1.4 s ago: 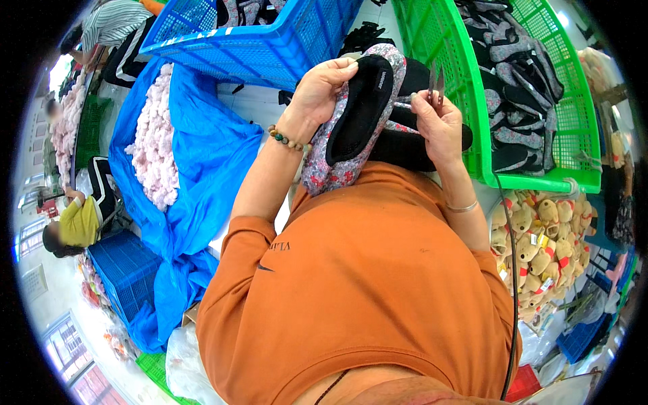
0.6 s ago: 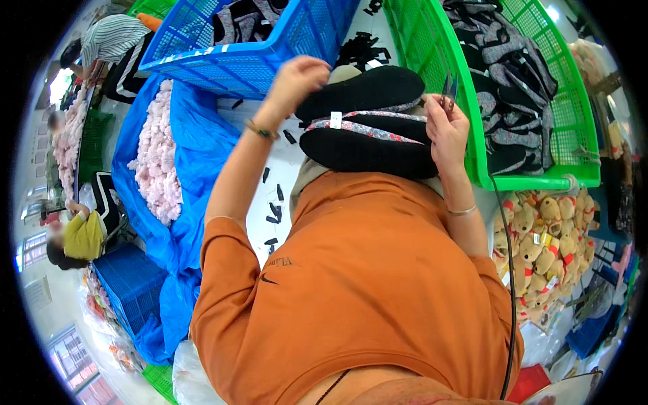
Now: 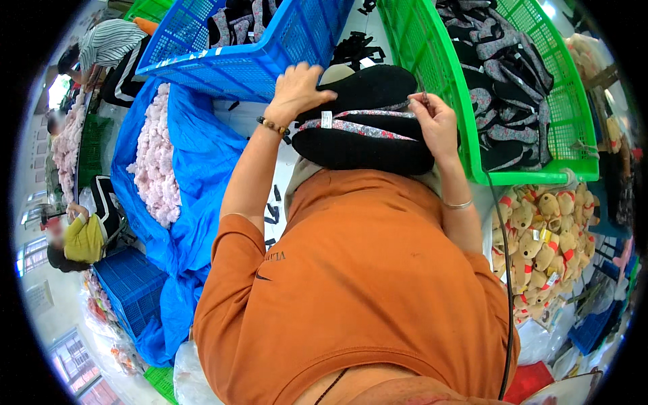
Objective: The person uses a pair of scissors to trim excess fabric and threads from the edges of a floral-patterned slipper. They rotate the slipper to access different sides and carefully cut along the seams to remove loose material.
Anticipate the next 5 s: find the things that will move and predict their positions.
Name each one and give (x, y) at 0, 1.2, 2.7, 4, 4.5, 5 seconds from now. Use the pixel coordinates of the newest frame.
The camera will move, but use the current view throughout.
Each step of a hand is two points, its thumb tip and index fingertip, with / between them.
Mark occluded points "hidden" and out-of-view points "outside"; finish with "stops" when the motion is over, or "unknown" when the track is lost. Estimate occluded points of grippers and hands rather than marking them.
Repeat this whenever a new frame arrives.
small thread-snip scissors: (423, 96) (388, 122) (400, 118) (378, 118) (409, 113) (401, 72)
floral slipper with black sole: (364, 91) (368, 106) (372, 112) (340, 136) (344, 145) (341, 137)
left hand: (334, 98)/(320, 80) (318, 137)/(339, 106) (334, 121)/(346, 115) (349, 138)/(360, 119) (347, 140)/(357, 127) (351, 120)/(358, 117)
right hand: (413, 102)/(411, 99) (379, 125)/(382, 116) (388, 120)/(388, 110) (362, 133)/(366, 106) (373, 134)/(382, 125) (378, 103)/(381, 96)

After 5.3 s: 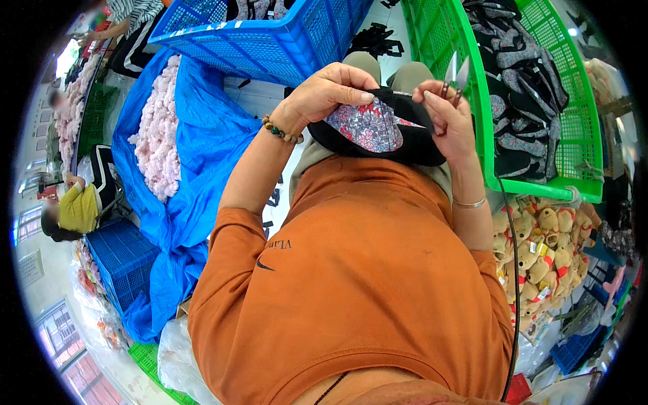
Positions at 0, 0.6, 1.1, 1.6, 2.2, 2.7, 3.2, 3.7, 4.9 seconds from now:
small thread-snip scissors: (454, 83) (412, 122) (403, 128) (399, 130) (402, 131) (400, 144) (394, 179) (402, 132) (401, 130)
floral slipper with black sole: (364, 115) (364, 122) (358, 126) (358, 130) (358, 129) (356, 131) (361, 128) (353, 132) (351, 133)
left hand: (368, 98)/(378, 97) (366, 105)/(377, 103) (373, 132)/(380, 129) (375, 130)/(380, 129) (378, 132)/(387, 130) (376, 141)/(382, 138) (373, 126)/(383, 122) (366, 126)/(371, 122) (368, 124)/(368, 122)
right hand: (427, 91)/(419, 93) (407, 134)/(421, 118) (400, 142)/(416, 125) (403, 144)/(419, 127) (407, 145)/(422, 132) (405, 155)/(426, 150) (398, 185)/(416, 167) (397, 145)/(415, 129) (401, 145)/(411, 134)

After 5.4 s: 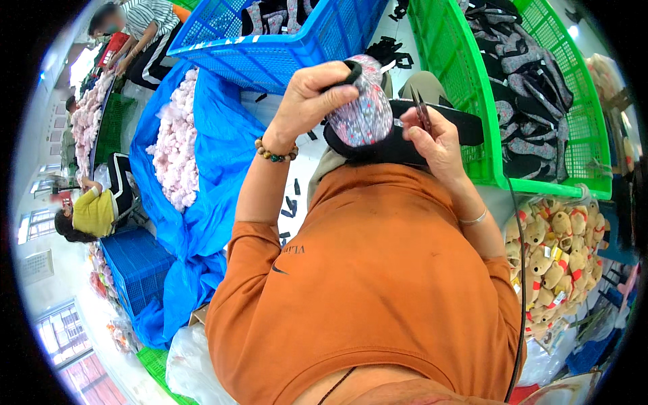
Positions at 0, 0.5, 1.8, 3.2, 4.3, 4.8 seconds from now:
small thread-snip scissors: (421, 112) (425, 112) (412, 81) (420, 75) (411, 73) (417, 88)
floral slipper with black sole: (358, 103) (367, 90) (367, 99) (364, 107) (355, 107) (351, 106)
left hand: (356, 97)/(356, 91) (360, 145)/(379, 125) (338, 151)/(350, 130) (341, 153)/(356, 127) (352, 127)/(362, 94) (334, 133)/(356, 97)
right hand: (407, 128)/(405, 120) (396, 128)/(406, 108) (395, 89)/(403, 64) (418, 86)/(429, 89) (401, 77)/(409, 89) (398, 86)/(407, 78)

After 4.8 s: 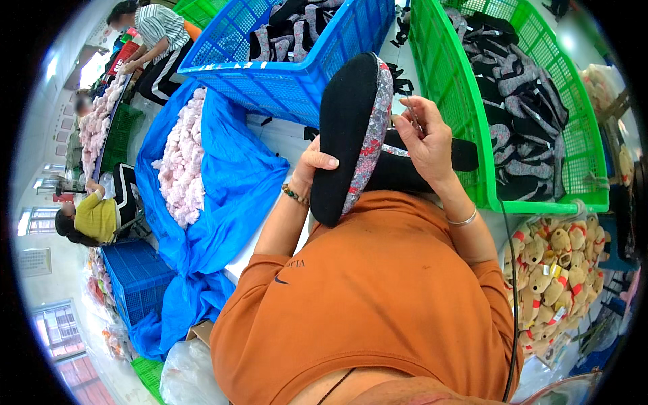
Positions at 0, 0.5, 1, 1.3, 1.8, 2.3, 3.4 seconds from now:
small thread-snip scissors: (413, 119) (380, 154) (390, 148) (401, 137) (396, 145) (391, 152) hidden
floral slipper with black sole: (352, 137) (333, 115) (355, 109) (342, 142) (344, 139) (356, 146) (354, 146)
left hand: (336, 162)/(357, 128) (338, 107)/(338, 91) (357, 139)/(363, 119) (376, 167)/(372, 156) (363, 149)/(349, 147) (354, 153)/(356, 139) (373, 172)/(376, 153)
right hand: (395, 119)/(404, 110) (369, 167)/(373, 126) (376, 152)/(383, 114) (384, 143)/(385, 121) (370, 163)/(377, 123) (364, 168)/(373, 126) (375, 154)/(401, 104)

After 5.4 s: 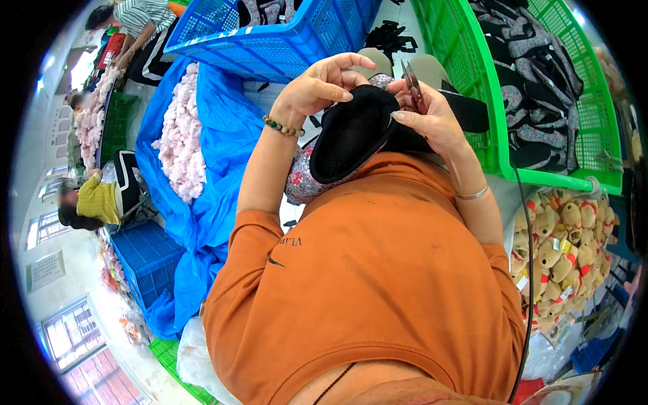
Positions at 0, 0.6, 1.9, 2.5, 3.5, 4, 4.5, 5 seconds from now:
small thread-snip scissors: (413, 87) (407, 96) (416, 48) (382, 62) (380, 70) (377, 67) stops
floral slipper with black sole: (342, 137) (350, 142) (395, 113) (391, 112) (389, 113) stops
left hand: (349, 98)/(373, 68) (360, 110)/(379, 79) (346, 49)/(345, 29) (345, 50)/(344, 34) (343, 55)/(342, 40) stops
right hand: (396, 114)/(389, 90) (393, 106)/(392, 98) (394, 69)/(396, 53) (381, 72)/(401, 63) (387, 83)/(397, 63) (383, 79)/(395, 65) stops

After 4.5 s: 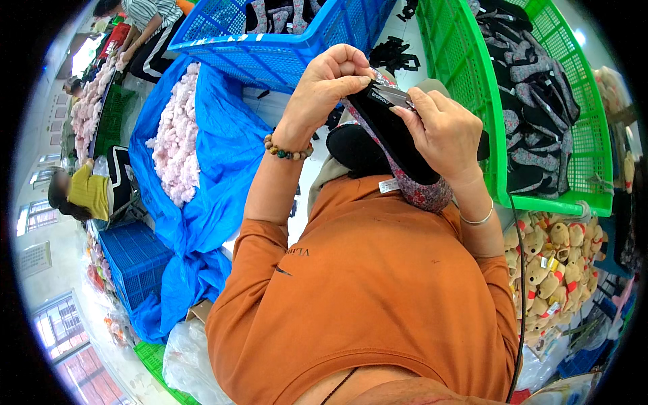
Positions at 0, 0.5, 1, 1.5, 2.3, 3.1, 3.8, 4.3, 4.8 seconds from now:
small thread-snip scissors: (395, 97) (394, 97) (419, 103) (420, 83) (471, 81) (472, 94) (473, 106) (431, 125) (430, 130)
floral slipper with black sole: (397, 142) (396, 142) (399, 142) (400, 142) outside hidden hidden hidden hidden
floral slipper with black sole: (354, 149) (354, 149) (354, 149) (354, 149) (354, 149) (388, 131) (422, 118) (398, 135) (394, 143)
left hand: (365, 80)/(366, 67) (365, 78)/(367, 66) (364, 77)/(367, 65) (369, 85)/(372, 73) (337, 79)/(339, 78) (360, 146)/(358, 127) (382, 97)/(393, 84) (378, 135)/(400, 127) (383, 164)/(404, 152)
right hand: (400, 109)/(413, 98) (400, 109)/(413, 97) (403, 112)/(413, 97) (407, 101)/(408, 93) (456, 86)/(450, 81) (447, 117)/(454, 120) (455, 115)/(452, 108) (413, 130)/(414, 135) (413, 145)/(414, 148)

